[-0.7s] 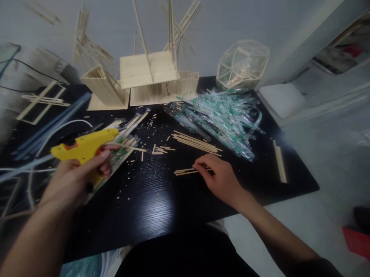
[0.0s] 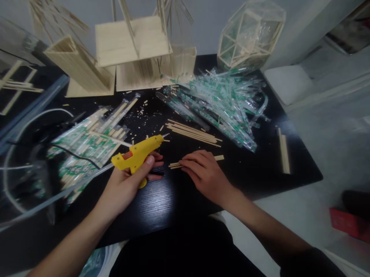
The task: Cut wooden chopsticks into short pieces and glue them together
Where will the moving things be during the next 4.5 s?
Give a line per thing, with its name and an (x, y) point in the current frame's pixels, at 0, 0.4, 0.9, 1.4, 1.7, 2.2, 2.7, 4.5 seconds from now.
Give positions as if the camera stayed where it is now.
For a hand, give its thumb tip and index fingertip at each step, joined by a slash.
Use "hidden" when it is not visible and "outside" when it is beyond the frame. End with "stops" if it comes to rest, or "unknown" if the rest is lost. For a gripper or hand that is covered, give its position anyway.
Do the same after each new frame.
yellow hot glue gun: (138, 155) (143, 160) (144, 161) (146, 162) (146, 162) (129, 172) (132, 174) (150, 172)
left hand: (155, 158)/(157, 153) (160, 163)/(162, 157) (161, 165)/(163, 160) (164, 166)/(164, 162) (165, 167)/(165, 162) (140, 176)/(137, 184) (143, 181)/(132, 191) (157, 178)/(153, 180)

